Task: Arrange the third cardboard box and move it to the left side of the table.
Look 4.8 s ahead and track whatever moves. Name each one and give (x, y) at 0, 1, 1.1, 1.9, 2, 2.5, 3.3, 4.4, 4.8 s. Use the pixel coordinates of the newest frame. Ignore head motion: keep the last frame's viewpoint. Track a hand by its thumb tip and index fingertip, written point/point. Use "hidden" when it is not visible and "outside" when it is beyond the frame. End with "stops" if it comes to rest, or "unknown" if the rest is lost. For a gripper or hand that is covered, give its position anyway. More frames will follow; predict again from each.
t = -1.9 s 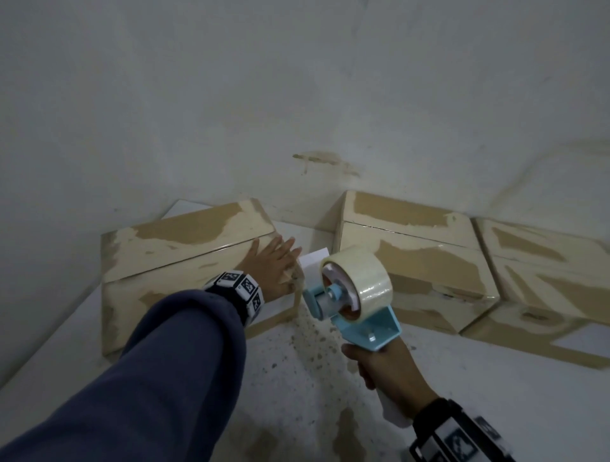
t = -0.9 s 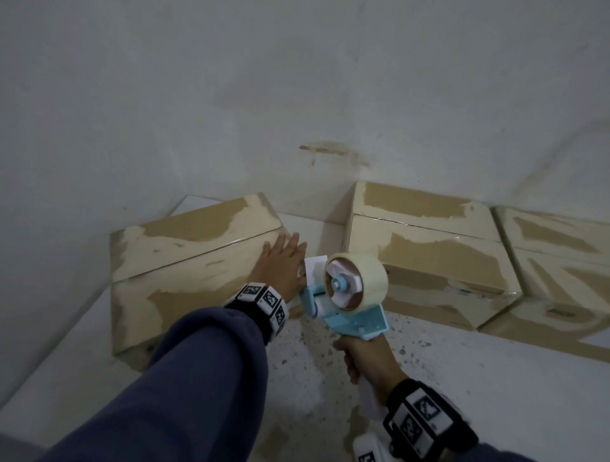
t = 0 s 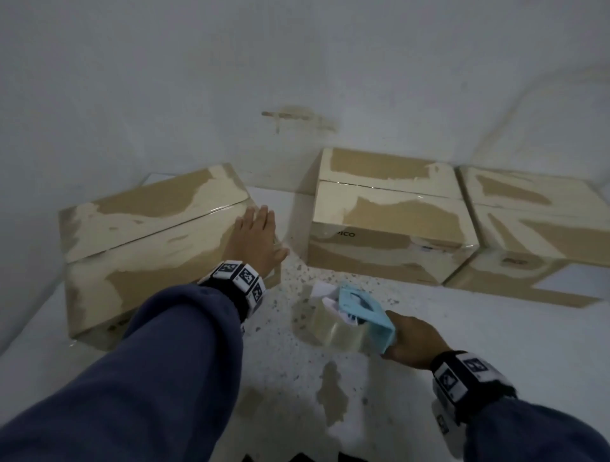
light blue tape dispenser with clear tape roll: (360, 322) (360, 344) stops
cardboard box with white label: (167, 248) (183, 257) (184, 255) (190, 260) (187, 262) (190, 272) (195, 263) stops
left hand: (289, 248)/(271, 208) (295, 265)/(268, 221) (279, 261)/(254, 223) (119, 286)/(90, 266) (113, 281)/(99, 259) (97, 272)/(101, 247) (109, 203)/(121, 200) (122, 218)/(130, 211) (116, 215)/(128, 216)
right hand: (377, 351)/(376, 326) (334, 286)/(322, 265) (314, 274)/(305, 253) (273, 254)/(280, 231) (279, 252)/(283, 230) (284, 260)/(276, 250) (275, 198)/(266, 193) (262, 198)/(254, 198) (265, 205)/(279, 222)

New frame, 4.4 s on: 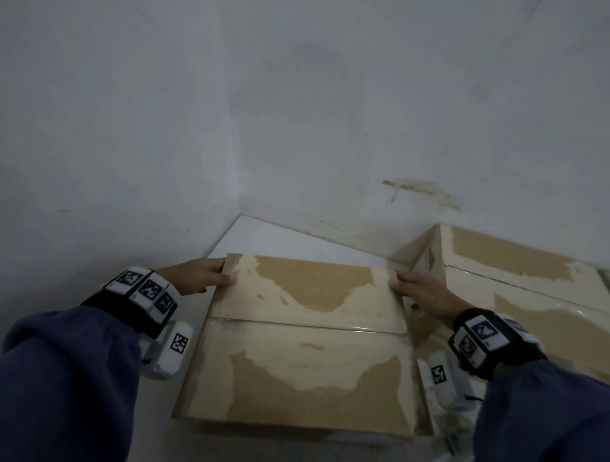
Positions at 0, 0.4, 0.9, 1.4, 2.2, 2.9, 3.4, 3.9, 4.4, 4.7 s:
cardboard box with white label: (307, 343) (308, 344) (308, 349) (314, 346) (314, 327) (314, 311) (315, 314) (316, 317) stops
left hand: (241, 279)/(244, 269) (237, 276)/(243, 275) (236, 323)/(241, 277) (236, 340)/(233, 301) (231, 355)/(221, 318) (208, 343)/(210, 333) (204, 344)/(207, 346) (201, 335)/(212, 340) (210, 329)/(211, 316) (208, 329)/(201, 311)
right hand: (392, 281)/(380, 278) (389, 286)/(401, 308) (391, 308)/(393, 293) (412, 349)/(402, 317) (407, 372)/(404, 338) (418, 381)/(401, 350) (418, 372)/(420, 381) (425, 370)/(414, 375) (422, 360)/(415, 363) (424, 363)/(418, 351)

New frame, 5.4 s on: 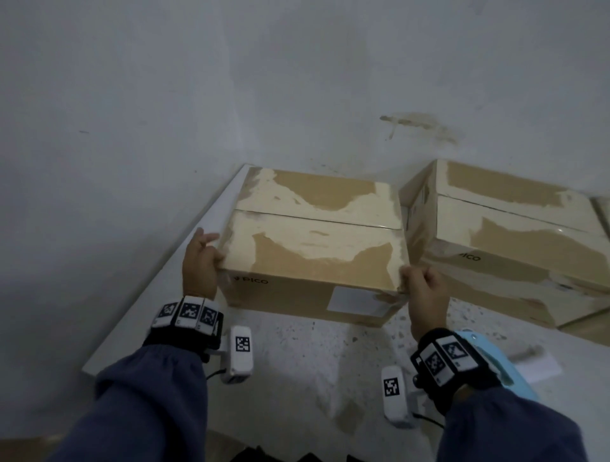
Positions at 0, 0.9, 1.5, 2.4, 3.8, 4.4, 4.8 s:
left hand: (214, 251)/(217, 234) (246, 224)/(237, 215) (314, 249)/(296, 212) (244, 213)/(233, 198) (226, 258)/(232, 274) (229, 275)/(237, 283) (213, 281)/(231, 273)
right hand: (405, 269)/(410, 278) (383, 252)/(393, 237) (299, 248)/(311, 217) (388, 230)/(400, 209) (398, 305)/(390, 265) (388, 308)/(387, 293) (404, 309)/(397, 296)

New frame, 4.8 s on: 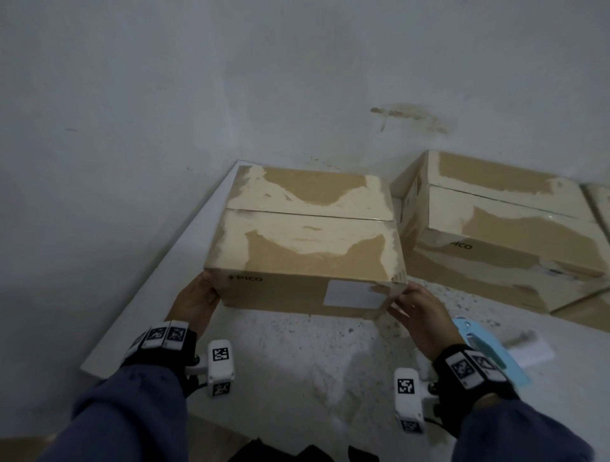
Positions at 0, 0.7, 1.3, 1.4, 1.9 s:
cardboard box with white label: (306, 241) (305, 230) (306, 227) (306, 226) (315, 221)
left hand: (210, 277)/(228, 269) (211, 255)/(212, 261) (218, 235)/(213, 248) (220, 233)/(211, 242) (294, 253)/(277, 217)
right hand: (400, 299)/(393, 287) (396, 282)/(396, 282) (393, 262)/(392, 288) (392, 260)/(396, 277) (338, 262)/(348, 244)

